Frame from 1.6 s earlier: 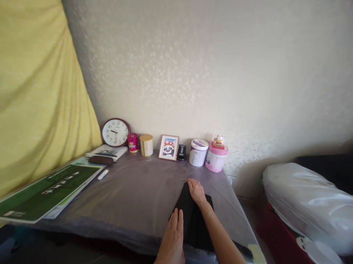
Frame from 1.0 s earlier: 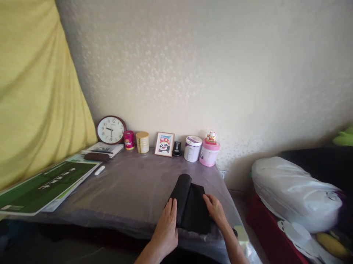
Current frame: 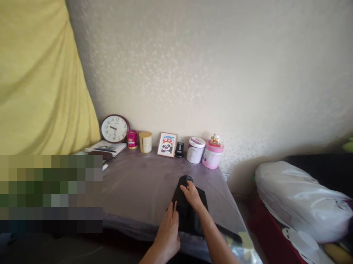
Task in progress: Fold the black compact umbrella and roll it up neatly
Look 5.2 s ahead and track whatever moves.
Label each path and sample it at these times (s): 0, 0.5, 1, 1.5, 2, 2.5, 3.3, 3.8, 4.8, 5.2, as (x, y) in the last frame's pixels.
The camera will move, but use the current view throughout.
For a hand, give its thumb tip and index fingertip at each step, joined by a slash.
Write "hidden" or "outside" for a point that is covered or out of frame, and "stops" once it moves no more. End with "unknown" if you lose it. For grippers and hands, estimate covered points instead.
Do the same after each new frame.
left hand: (172, 237)/(177, 204) (175, 227)/(177, 209) (178, 227)/(182, 203) (176, 228)/(180, 204) (178, 226)/(180, 203) (171, 234)/(176, 202) (170, 235)/(176, 205) (171, 231)/(172, 208) (176, 228)/(178, 202) (177, 226)/(178, 201)
right hand: (182, 186)/(184, 182) (177, 188)/(176, 193) (176, 192)/(172, 196) (179, 186)/(175, 189) (206, 185)/(203, 185) (200, 198)/(201, 195) (182, 184)/(183, 180) (177, 188)/(176, 186) (179, 183)/(175, 186) (202, 182)/(198, 182)

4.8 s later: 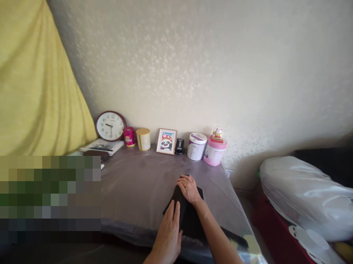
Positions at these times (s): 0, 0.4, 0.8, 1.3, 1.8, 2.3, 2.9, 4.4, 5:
left hand: (176, 232)/(178, 203) (177, 230)/(179, 203) (175, 238)/(176, 202) (172, 237)/(175, 202) (171, 236)/(178, 206) (170, 235)/(174, 202) (167, 235)/(170, 207) (171, 234)/(170, 205) (168, 230)/(166, 204)
right hand: (179, 183)/(175, 186) (204, 181)/(200, 181) (202, 194)/(200, 196) (191, 191)/(190, 189) (179, 188)/(179, 184) (176, 191)/(175, 186) (177, 197)/(171, 196) (194, 193)/(193, 189) (180, 184)/(182, 179)

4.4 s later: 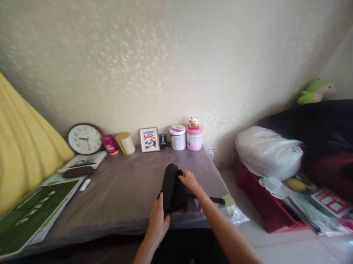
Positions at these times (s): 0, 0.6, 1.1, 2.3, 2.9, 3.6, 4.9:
black compact umbrella: (171, 188) (168, 189) (166, 189) (167, 189) (167, 188) (165, 188) (162, 188)
left hand: (166, 214)/(161, 193) (163, 212)/(158, 194) (163, 212)/(157, 193) (163, 213)/(159, 194) (163, 212)/(158, 192) (161, 211)/(155, 192) (159, 210)/(150, 190)
right hand: (181, 177)/(180, 174) (168, 173)/(169, 169) (164, 176)/(161, 174) (165, 167)/(162, 167) (176, 177)/(175, 175) (168, 176)/(169, 170) (153, 189)/(151, 181)

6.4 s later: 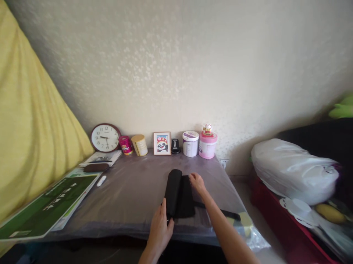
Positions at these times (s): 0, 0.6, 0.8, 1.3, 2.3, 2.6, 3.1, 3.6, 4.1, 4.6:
left hand: (169, 218)/(164, 199) (169, 218)/(164, 199) (169, 218)/(164, 199) (169, 219)/(165, 199) (172, 227)/(169, 213) (175, 226)/(182, 231) (182, 233)/(174, 219) (184, 230)/(176, 211) (183, 231)/(171, 205) (181, 234)/(171, 202)
right hand: (191, 175)/(189, 175) (176, 183)/(177, 179) (174, 183)/(177, 178) (182, 180)/(180, 178) (174, 181)/(182, 174) (173, 180)/(183, 175) (172, 178)/(177, 175) (174, 179)/(177, 174) (173, 182)/(177, 176) (175, 181)/(177, 180)

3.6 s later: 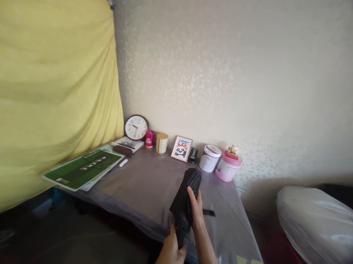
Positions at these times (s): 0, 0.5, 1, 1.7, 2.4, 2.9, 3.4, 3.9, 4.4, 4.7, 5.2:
black compact umbrella: (185, 201) (187, 204) (189, 205) (189, 209) (189, 210) (188, 208) (187, 205) (184, 207) (184, 206) (184, 207) (182, 209)
left hand: (187, 247)/(181, 223) (185, 248)/(178, 214) (184, 250)/(181, 211) (181, 248)/(178, 209) (186, 249)/(182, 211) (180, 244)/(176, 206) (180, 230)/(175, 198) (174, 230)/(181, 206) (173, 230)/(182, 210) (173, 232)/(181, 211) (170, 237)/(173, 208)
right hand: (190, 189)/(192, 186) (189, 191)/(192, 188) (191, 192)/(191, 191) (191, 194)/(191, 193) (193, 195)/(190, 196) (188, 197)/(188, 196) (187, 198)/(190, 195) (188, 205)/(187, 201) (189, 212)/(189, 211) (184, 203)/(184, 205) (188, 196)/(187, 195)

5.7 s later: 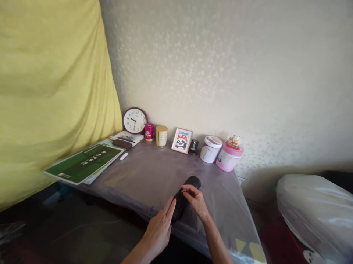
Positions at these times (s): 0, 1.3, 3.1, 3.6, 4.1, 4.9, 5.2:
black compact umbrella: (184, 198) (179, 193) (192, 190) (201, 201) (200, 201) (197, 201) (197, 201)
left hand: (165, 226)/(176, 199) (162, 207)/(163, 190) (186, 215)/(187, 204) (181, 220)/(185, 195) unknown
right hand: (184, 192)/(182, 188) (214, 205)/(209, 202) unknown

